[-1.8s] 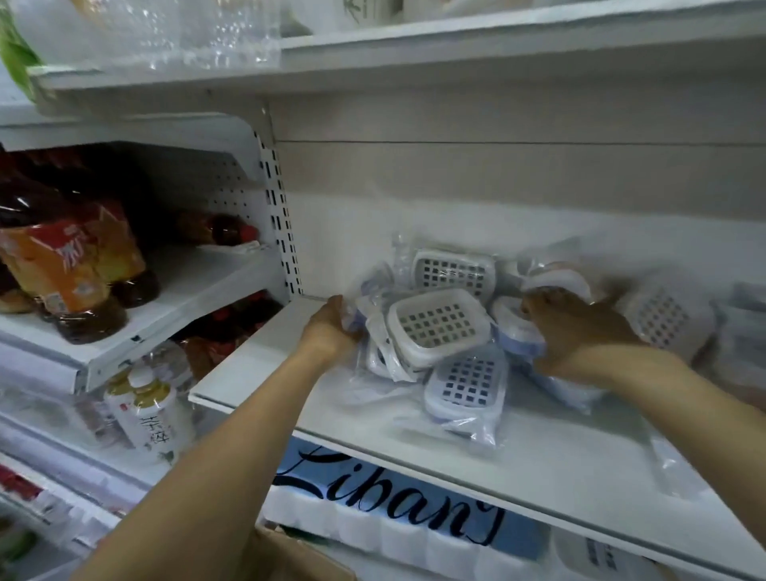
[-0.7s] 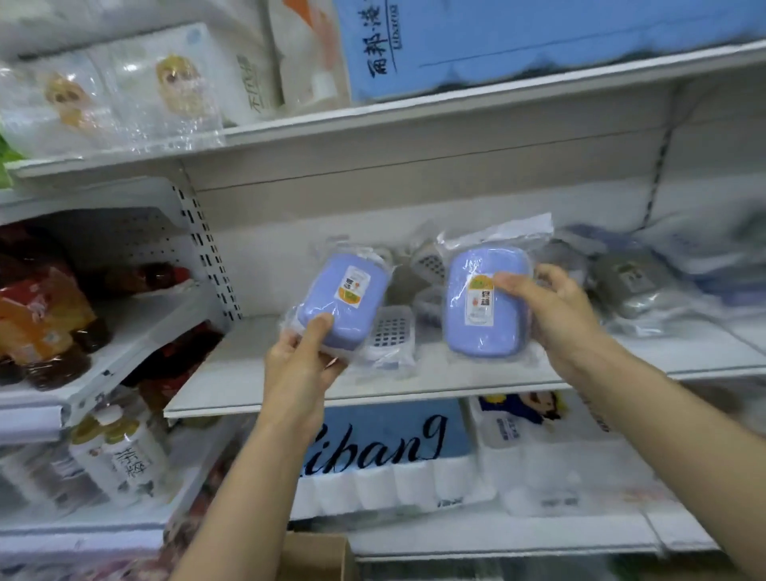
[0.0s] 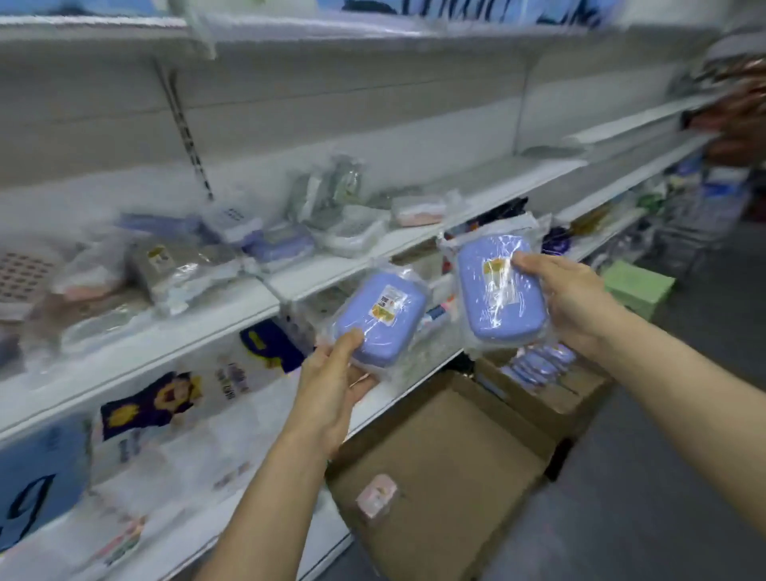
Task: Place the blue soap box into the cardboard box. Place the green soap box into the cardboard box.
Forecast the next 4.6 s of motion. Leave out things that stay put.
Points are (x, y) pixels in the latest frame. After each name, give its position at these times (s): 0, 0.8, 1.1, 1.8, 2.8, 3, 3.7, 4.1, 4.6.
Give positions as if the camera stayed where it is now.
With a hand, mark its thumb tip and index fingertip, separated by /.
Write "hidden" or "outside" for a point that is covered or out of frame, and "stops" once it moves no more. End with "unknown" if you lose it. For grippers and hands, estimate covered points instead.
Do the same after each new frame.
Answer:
blue soap box in plastic wrap: (381, 316) (557, 274) (552, 273) (511, 380) (506, 383) (518, 359) stops
blue soap box in plastic wrap: (500, 286) (604, 268) (591, 260) (538, 357) (541, 364) (545, 346) stops
left hand: (361, 335)/(364, 330) (575, 272)/(572, 272) (569, 269)/(566, 270) (532, 365)/(523, 372) (525, 367)/(509, 379) (539, 337)/(518, 341) (556, 221)/(535, 205) (500, 219)/(478, 205) (397, 192)/(378, 180)
right hand: (509, 262)/(507, 262) (627, 240)/(610, 251) (593, 240)/(590, 250) (538, 338)/(541, 343) (545, 342)/(545, 338) (549, 328)/(541, 323) (563, 207)/(546, 190) (516, 191)/(500, 177) (422, 168)/(414, 162)

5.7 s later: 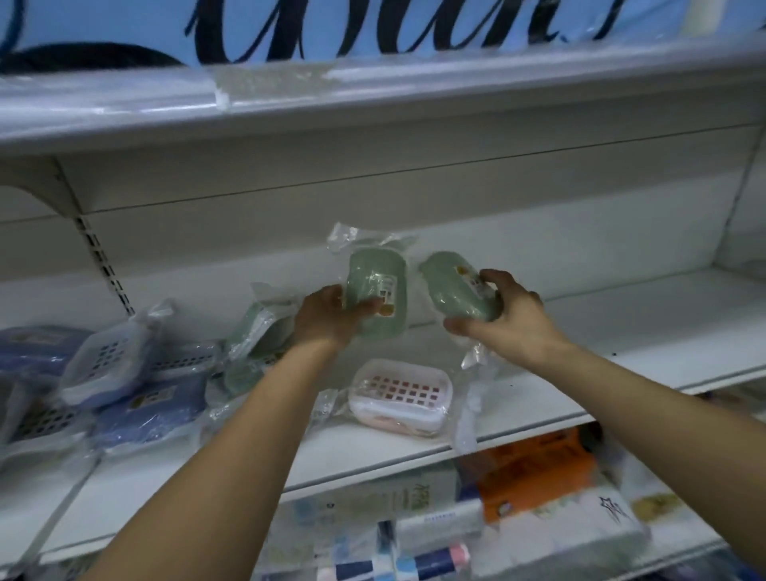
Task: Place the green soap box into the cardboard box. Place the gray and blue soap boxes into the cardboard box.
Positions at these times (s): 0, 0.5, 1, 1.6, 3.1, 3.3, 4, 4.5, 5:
green soap box in plastic wrap: (377, 289) (451, 520) outside hidden outside outside outside stops
green soap box in plastic wrap: (458, 287) (524, 428) outside hidden outside outside outside stops
left hand: (386, 292)/(362, 298) (446, 554)/(430, 547) unknown
right hand: (446, 318)/(478, 272) (610, 528)/(554, 419) outside unknown

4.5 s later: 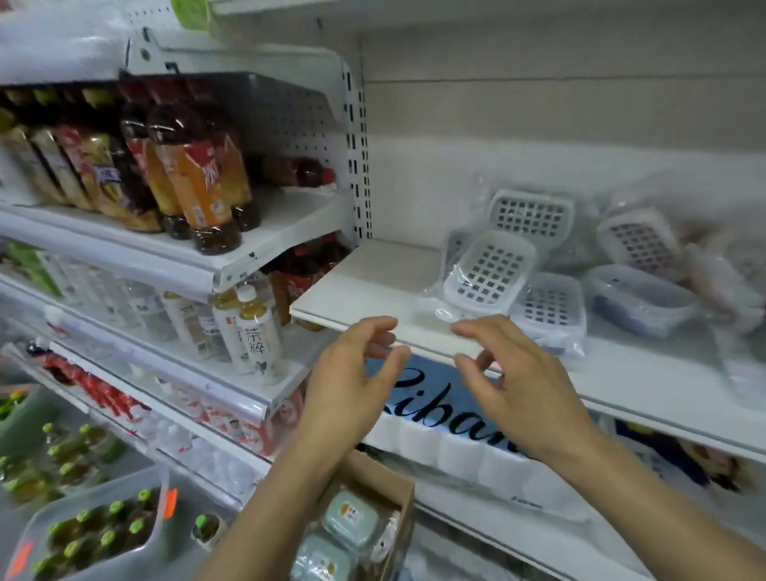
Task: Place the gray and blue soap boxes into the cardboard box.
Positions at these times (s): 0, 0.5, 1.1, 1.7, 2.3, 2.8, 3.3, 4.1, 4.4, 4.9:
gray soap box in plastic wrap: (490, 272) (490, 272) (485, 250) (436, 366) outside hidden hidden hidden hidden hidden
blue soap box in plastic wrap: (549, 308) (549, 308) (596, 259) (605, 387) outside hidden hidden hidden hidden hidden
left hand: (405, 345)/(398, 318) (479, 326)/(492, 266) (456, 241)/(466, 249) (381, 361)/(390, 329) outside unknown
right hand: (456, 357)/(446, 328) (559, 346)/(557, 296) (655, 241)/(642, 240) (691, 369)/(678, 367) outside unknown

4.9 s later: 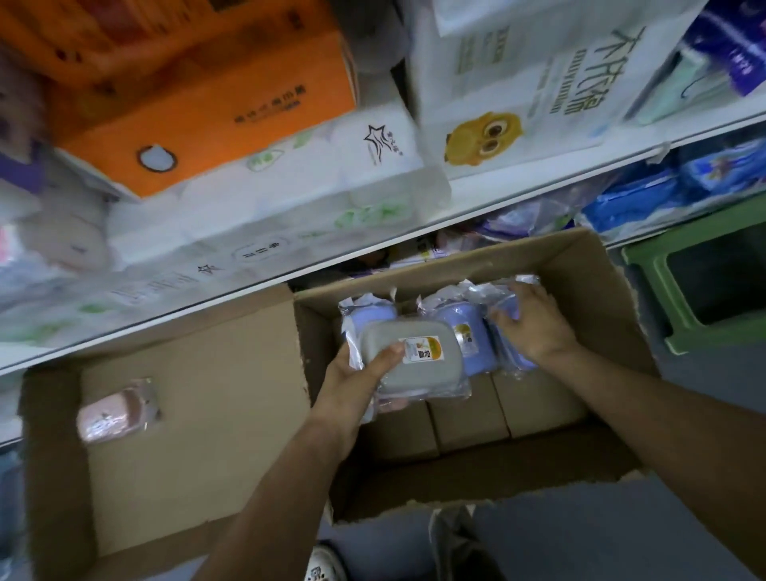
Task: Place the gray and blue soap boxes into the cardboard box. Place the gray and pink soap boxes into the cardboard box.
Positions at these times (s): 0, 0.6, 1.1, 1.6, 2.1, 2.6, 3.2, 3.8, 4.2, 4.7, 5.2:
gray soap box in plastic wrap: (413, 357) (178, 468) (190, 441) (286, 363) (250, 373) (254, 372) stops
blue soap box in plastic wrap: (512, 326) (474, 363) (474, 363) (474, 363) (474, 363) (474, 363) hidden hidden hidden hidden hidden
left hand: (404, 350)/(396, 336) (75, 499)/(108, 482) (47, 496)/(66, 470) (132, 443)/(124, 415) (110, 433)/(102, 404) outside unknown
right hand: (493, 309)/(508, 284) (143, 550)/(146, 430) (148, 503)/(164, 431) (273, 388)/(270, 344) (215, 403)/(228, 369) outside unknown

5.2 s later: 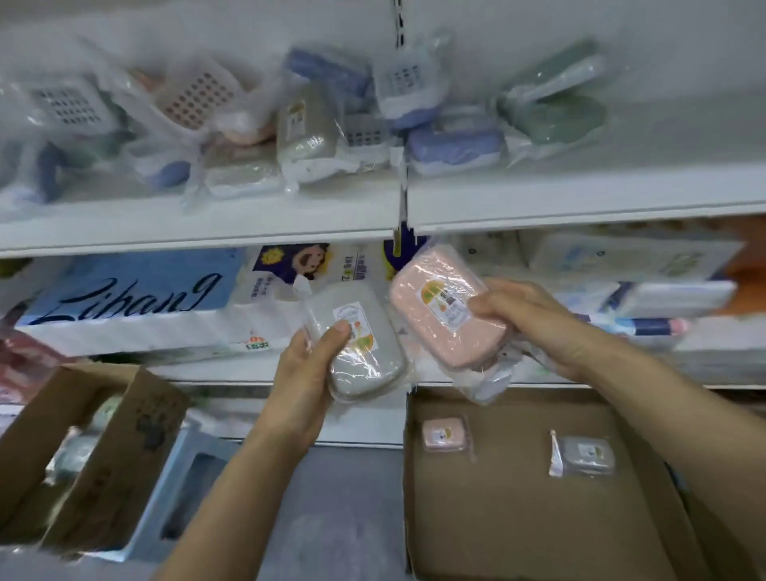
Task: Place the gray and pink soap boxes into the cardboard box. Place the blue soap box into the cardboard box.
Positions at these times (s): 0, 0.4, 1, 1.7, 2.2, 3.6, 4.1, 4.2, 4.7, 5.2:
gray soap box in plastic wrap: (354, 339) (399, 438) (410, 485) (514, 477) (574, 500) hidden hidden hidden hidden hidden
pink soap box in plastic wrap: (448, 307) (462, 438) (444, 484) (465, 475) (457, 484) hidden hidden hidden hidden hidden
blue soap box in plastic wrap: (328, 69) (328, 69) (328, 69) (328, 69) (328, 69) (328, 69) (328, 69) (328, 69) (338, 76) (350, 78)
blue soap box in plastic wrap: (409, 86) (409, 86) (409, 86) (409, 86) (409, 86) (409, 86) (409, 86) (409, 86) (402, 78) (497, 50)
left hand: (349, 329)/(350, 318) (397, 425)/(392, 423) (411, 474)/(403, 475) (474, 474)/(470, 475) (464, 499)/(455, 482) (383, 239)/(350, 179) (230, 129)/(217, 99) (227, 107)/(219, 86) (331, 90)/(321, 56) (344, 93)/(337, 47)
right hand: (469, 308)/(455, 304) (472, 436)/(476, 424) (449, 470)/(448, 461) (515, 502)/(522, 468) (592, 528)/(587, 483) (469, 228)/(462, 187) (380, 108)/(391, 67) (375, 107)/(396, 47) (390, 73)/(414, 83) (539, 22)/(516, 35)

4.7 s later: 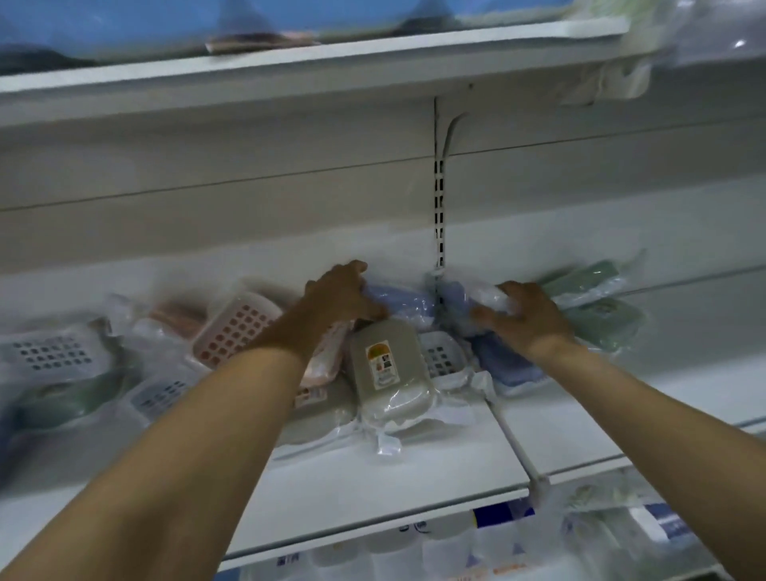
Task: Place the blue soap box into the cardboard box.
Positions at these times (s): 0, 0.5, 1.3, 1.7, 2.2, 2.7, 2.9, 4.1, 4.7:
blue soap box in plastic wrap: (397, 301) (413, 304) outside outside outside outside outside outside hidden
blue soap box in plastic wrap: (473, 304) (587, 295) outside outside outside outside outside outside hidden
left hand: (389, 312)/(367, 278) (400, 313)/(385, 270) outside outside outside outside outside outside outside
right hand: (469, 305)/(488, 309) (642, 282)/(607, 284) unknown

